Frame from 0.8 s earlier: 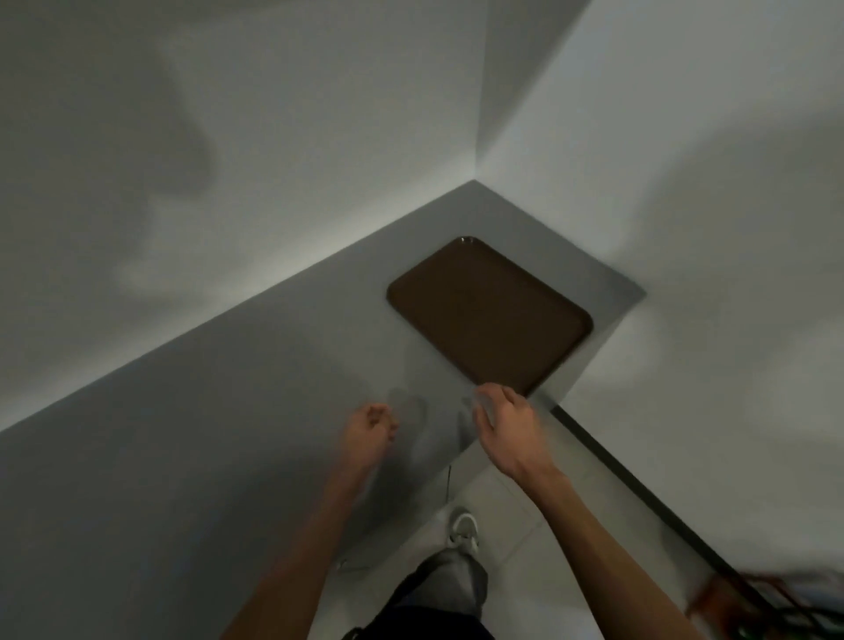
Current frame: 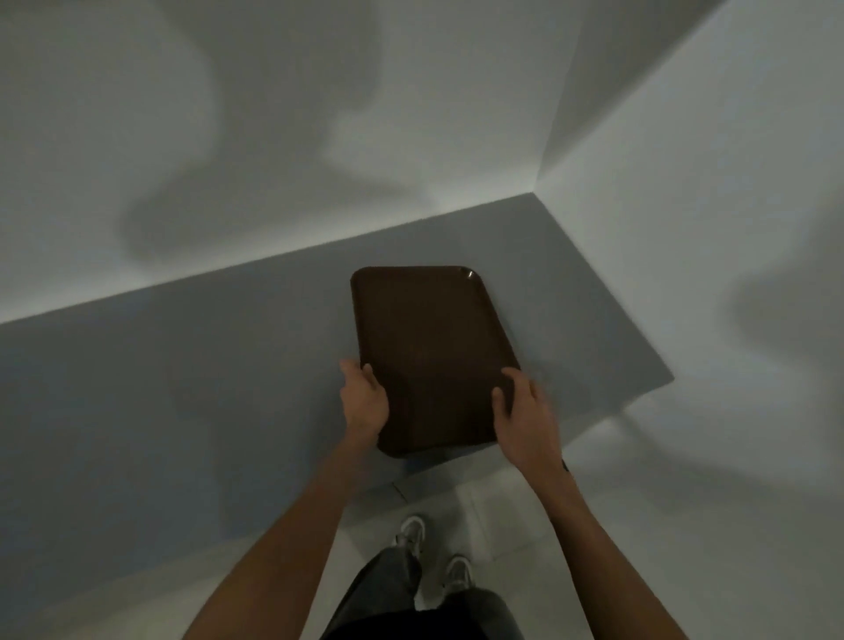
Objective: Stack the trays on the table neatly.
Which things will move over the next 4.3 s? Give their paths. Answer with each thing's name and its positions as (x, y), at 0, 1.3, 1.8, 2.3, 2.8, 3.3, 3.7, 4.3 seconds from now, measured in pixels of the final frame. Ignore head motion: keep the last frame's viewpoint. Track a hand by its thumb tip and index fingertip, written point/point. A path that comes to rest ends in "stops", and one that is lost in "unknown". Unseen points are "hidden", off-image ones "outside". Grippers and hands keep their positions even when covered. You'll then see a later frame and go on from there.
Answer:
brown plastic tray: (433, 356) outside outside outside outside outside outside (100, 502)
brown plastic tray: hidden outside outside outside outside outside outside (12, 548)
left hand: (364, 370)/(366, 376) outside outside outside outside outside outside (45, 456)/(45, 488)
right hand: (497, 391)/(506, 372) outside outside outside outside outside outside (263, 490)/(281, 515)

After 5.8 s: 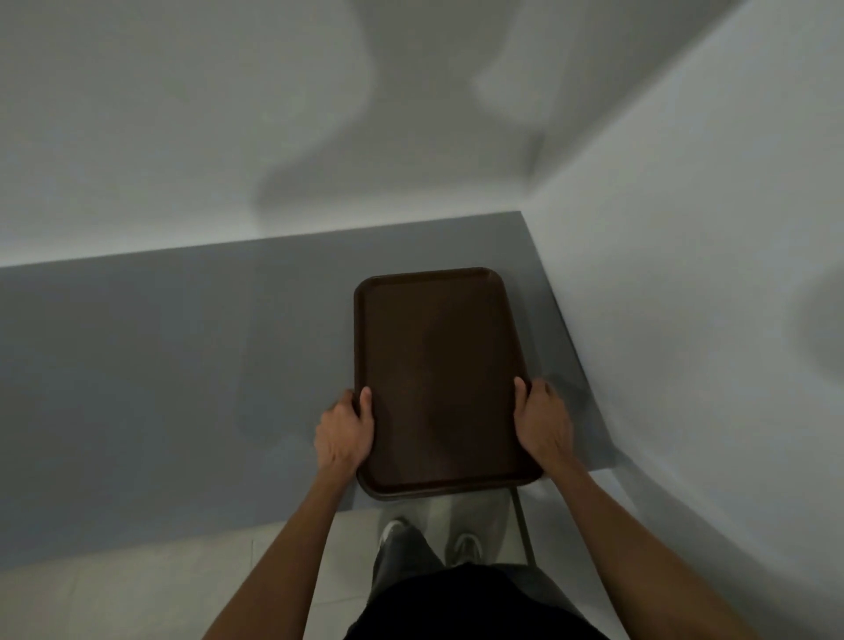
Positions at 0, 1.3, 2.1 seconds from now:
brown plastic tray: (440, 377) (468, 336) (470, 335)
brown plastic tray: (440, 383) (476, 344) (476, 344)
left hand: (366, 389)/(359, 410) (448, 452)/(417, 388) (402, 423)/(392, 392)
right hand: (523, 379)/(529, 396) (512, 433)/(504, 387) (558, 390)/(559, 357)

